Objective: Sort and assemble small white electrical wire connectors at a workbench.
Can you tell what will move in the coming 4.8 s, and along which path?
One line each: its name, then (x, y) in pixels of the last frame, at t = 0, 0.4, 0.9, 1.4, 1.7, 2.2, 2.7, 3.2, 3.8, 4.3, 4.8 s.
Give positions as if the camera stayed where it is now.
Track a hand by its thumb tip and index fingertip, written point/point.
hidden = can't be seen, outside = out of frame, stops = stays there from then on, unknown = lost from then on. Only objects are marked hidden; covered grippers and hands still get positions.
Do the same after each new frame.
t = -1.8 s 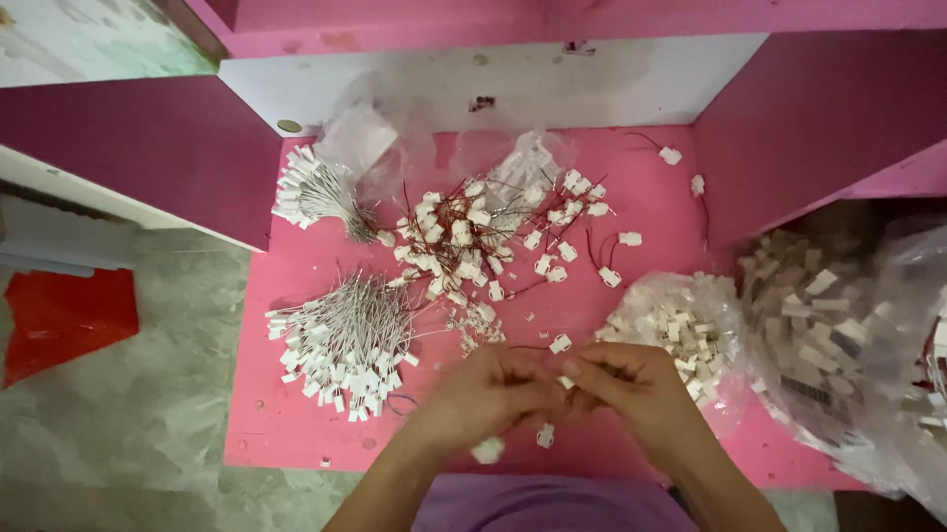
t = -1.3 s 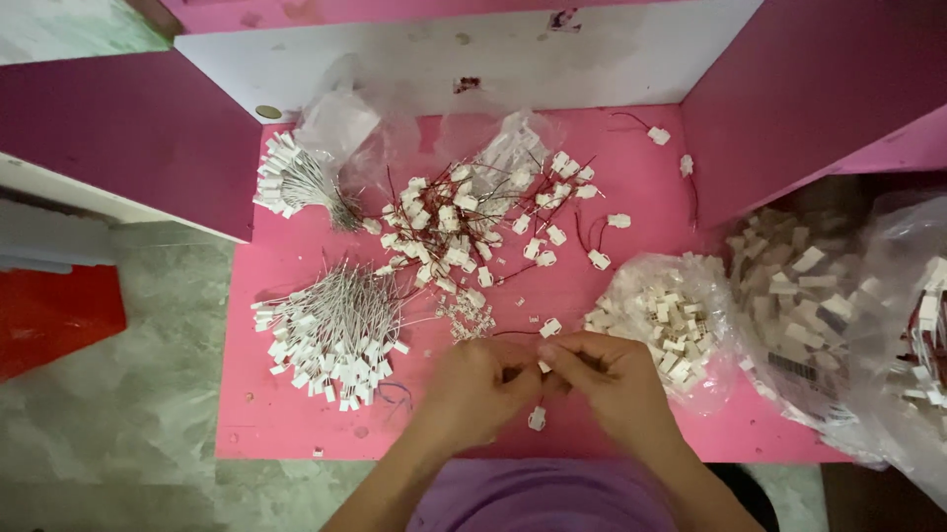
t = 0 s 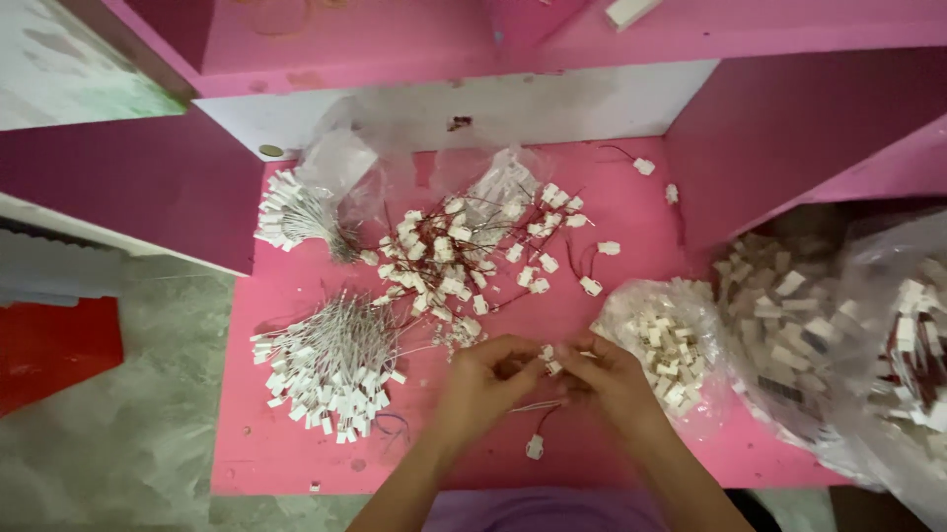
white connector with red and black wires: (547, 359) (552, 360) (552, 368) (549, 398) (547, 390) (528, 397) (493, 452) (482, 454) (489, 440) (524, 455) (545, 406)
white two-wire lead with plug: hidden hidden hidden hidden hidden hidden (433, 390) (439, 370) (468, 360) (480, 334) (505, 398)
left hand: (538, 367)/(542, 353) (547, 382)/(541, 359) (543, 370)/(544, 356) (528, 294)/(519, 288) (415, 324)/(414, 330) (382, 378)/(373, 372) (404, 372)/(412, 377) (443, 358)/(445, 373) (467, 371)/(472, 382) (479, 355)/(485, 355) (517, 370)/(524, 372)
right hand: (567, 351)/(560, 349) (570, 344)/(569, 351) (564, 351)/(563, 362) (586, 347)/(571, 358) (586, 344)/(576, 356) (561, 349)/(553, 362) (482, 392)/(492, 412) (457, 410)/(462, 401) (493, 380)/(478, 382) (496, 383)/(483, 396) (551, 330)/(537, 332)

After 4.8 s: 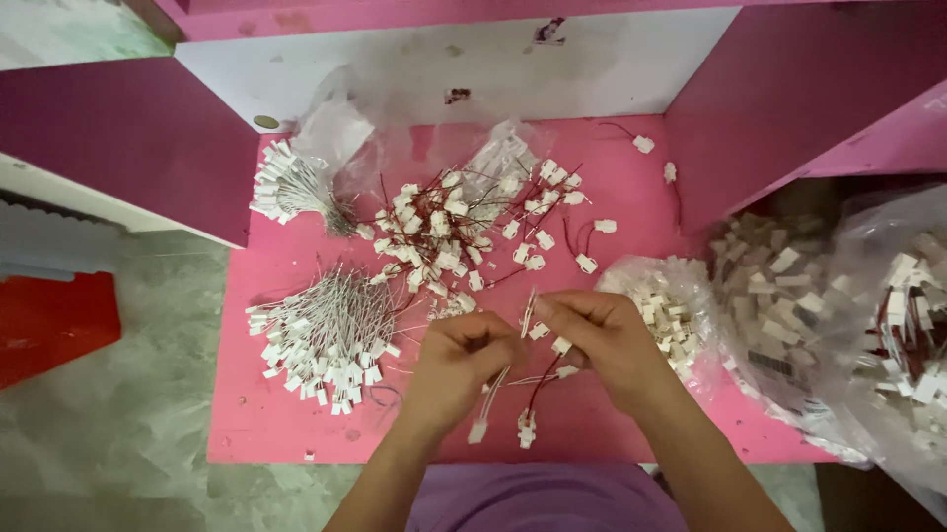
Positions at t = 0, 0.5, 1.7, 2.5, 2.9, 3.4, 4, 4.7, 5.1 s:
white connector with red and black wires: (539, 386) (539, 384) (528, 344) (534, 339) (527, 336) (532, 373) (517, 380) (523, 347) (525, 349)
white two-wire lead with plug: (499, 377) (520, 334) (465, 405) (521, 344) (513, 371) (504, 398) (495, 402) (502, 357) (503, 359)
left hand: (511, 349)/(518, 351) (519, 342)/(525, 342) (510, 346)/(514, 367) (520, 356)/(527, 362) (517, 347)/(514, 357) (449, 316)/(447, 320) (477, 347)/(474, 339) (515, 356)/(521, 338) (523, 361)/(525, 337)
right hand: (547, 309)/(532, 312) (549, 314)/(541, 322) (544, 336)/(534, 330) (553, 330)/(540, 325) (541, 331)/(530, 324) (566, 344)/(562, 354) (530, 356)/(526, 369) (539, 341)/(539, 333) (546, 337)/(544, 339)

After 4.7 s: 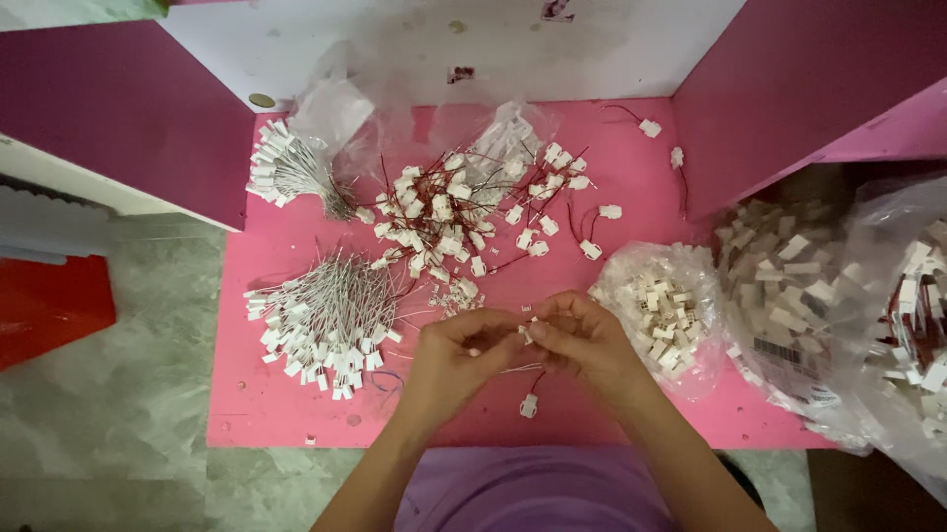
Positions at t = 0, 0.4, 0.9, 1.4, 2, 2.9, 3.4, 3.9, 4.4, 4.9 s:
white connector with red and black wires: (524, 332) (530, 326) (551, 367) (565, 348) (517, 357) stops
white two-wire lead with plug: (503, 341) (506, 340) (514, 410) (510, 398) (505, 380) stops
white connector with red and black wires: (584, 242) (584, 242) (584, 242) (583, 235) (564, 269) (510, 353) (494, 362) (475, 373) stops
left hand: (516, 342)/(522, 323) (524, 347)/(526, 323) (530, 378)/(529, 392) (532, 382)/(532, 367) (511, 330)/(522, 322) (483, 308)/(493, 310) (468, 306)/(477, 308) (473, 310)/(479, 313) stops
right hand: (541, 326)/(540, 319) (548, 322)/(545, 325) (539, 368)/(551, 365) (587, 252)/(591, 236) (555, 279)/(567, 265) (528, 354)/(511, 368) (516, 361)/(506, 361) (625, 307)/(635, 256) (625, 312)/(629, 266) (647, 296)/(653, 267)

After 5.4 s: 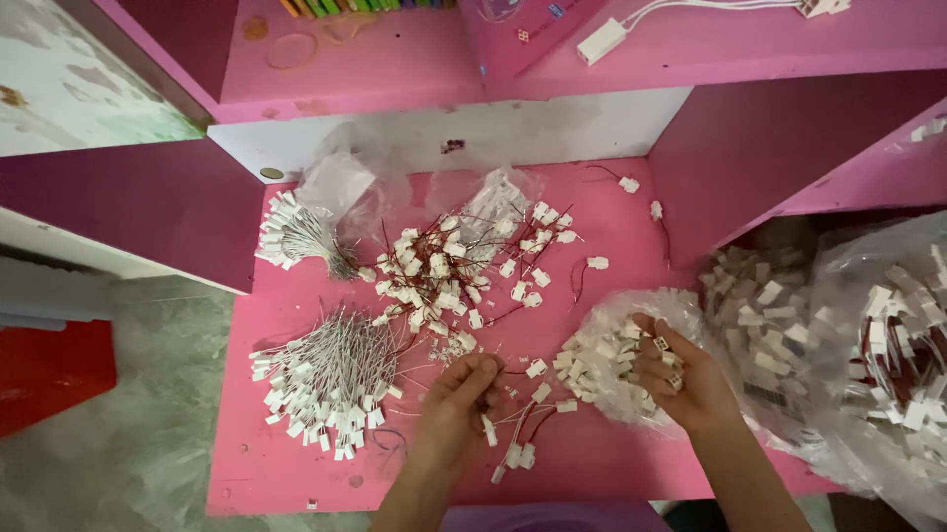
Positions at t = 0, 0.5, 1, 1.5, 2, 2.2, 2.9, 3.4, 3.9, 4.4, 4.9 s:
white connector with red and black wires: (487, 418) (501, 417) (498, 390) (498, 386) (503, 398) (507, 397) (517, 383) (522, 383) (523, 388) stops
handful of white connector housings: (666, 362) (599, 378) (575, 403) (570, 399) (584, 389) (586, 385) (576, 389) (583, 398) (588, 402) stops
left hand: (487, 365)/(496, 365) (523, 377)/(524, 366) (527, 383)/(534, 374) (521, 390)/(523, 382) (521, 399)/(517, 390) (526, 399)/(517, 387) (527, 386)/(515, 382) (524, 385)/(530, 368) (510, 399)/(508, 400) stops
right hand: (664, 329)/(639, 321) (607, 346)/(572, 345) (568, 377)/(561, 365) (560, 371)/(547, 366) (571, 379)/(559, 352) (570, 382)/(561, 358) (549, 381)/(544, 361) (557, 365)/(543, 363) (561, 375)/(549, 372) (565, 377)/(553, 379) (565, 383)/(554, 380)

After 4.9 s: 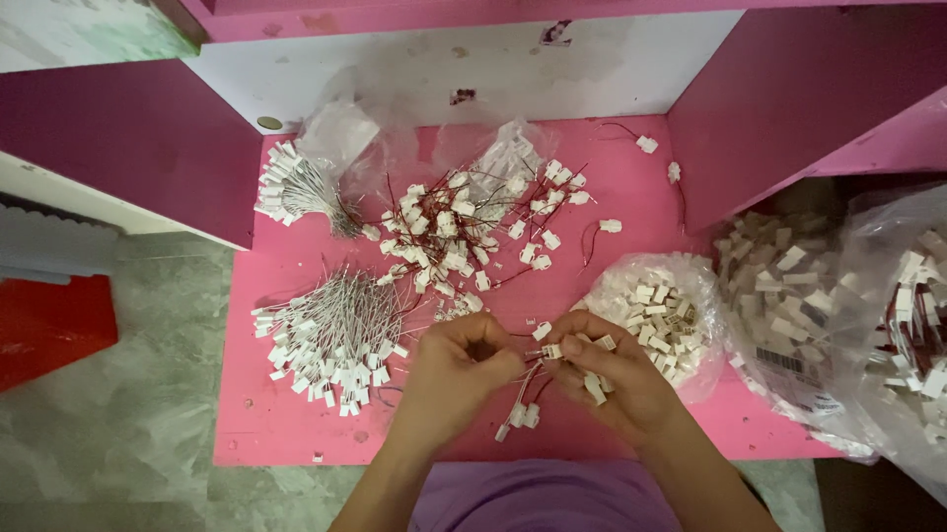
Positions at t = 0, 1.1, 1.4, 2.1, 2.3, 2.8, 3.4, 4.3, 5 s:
white connector with red and black wires: (530, 355) (536, 344) (538, 338) (550, 335) (553, 334) (561, 332) (554, 335) (547, 340) (542, 344)
handful of white connector housings: (595, 368) (597, 355) (595, 352) (643, 353) (630, 352) (602, 354) (602, 363) (592, 379) (585, 388)
left hand: (515, 361)/(512, 365) (526, 350)/(532, 351) (532, 342)/(533, 341) (525, 334)/(523, 317) (528, 322)/(521, 315) (555, 329)/(555, 316) (560, 347)/(563, 318) (549, 352)/(547, 327) (544, 358)/(540, 335)
right hand: (570, 344)/(559, 341) (562, 338)/(554, 342) (562, 333)/(552, 335) (628, 314)/(621, 324) (611, 324)/(607, 336) (575, 329)/(562, 334) (585, 322)/(568, 331) (577, 328)/(562, 346) (564, 336)/(553, 354)

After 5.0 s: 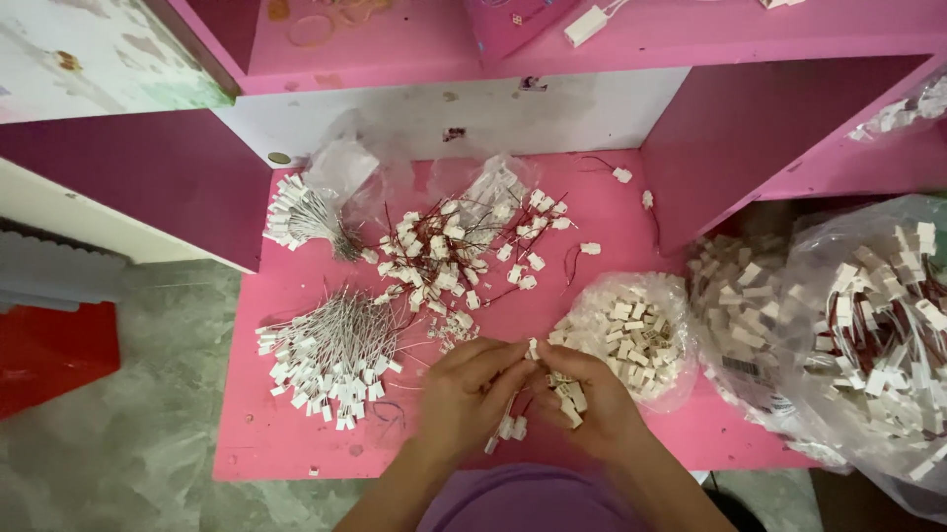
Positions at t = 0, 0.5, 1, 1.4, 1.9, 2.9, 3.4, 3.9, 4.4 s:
white connector with red and black wires: (525, 353) (489, 376) (493, 375) (468, 402) (470, 399) (474, 393) (513, 344) (507, 366) (500, 386)
handful of white connector housings: (567, 395) (560, 383) (554, 370) (525, 378) (534, 365) (544, 368) (574, 336) (578, 348) (576, 347)
white two-wire lead with plug: hidden hidden (392, 332) (407, 327) (494, 301) (473, 337) (498, 356) (508, 343) (513, 359)
left hand: (526, 365)/(523, 343) (460, 352)/(465, 340) (386, 352)/(382, 350) (395, 337)/(398, 323) (470, 348)/(474, 340) (455, 301)/(467, 296) (507, 342)/(512, 344) (503, 357)/(509, 364) (503, 368)/(500, 379)
right hand: (546, 347)/(537, 363) (538, 348)/(532, 363) (532, 327)/(532, 340) (493, 349)/(483, 353) (496, 351)/(476, 337) (510, 373)/(499, 370) (530, 325)/(519, 324) (549, 321)/(534, 329) (538, 334)/(528, 341)

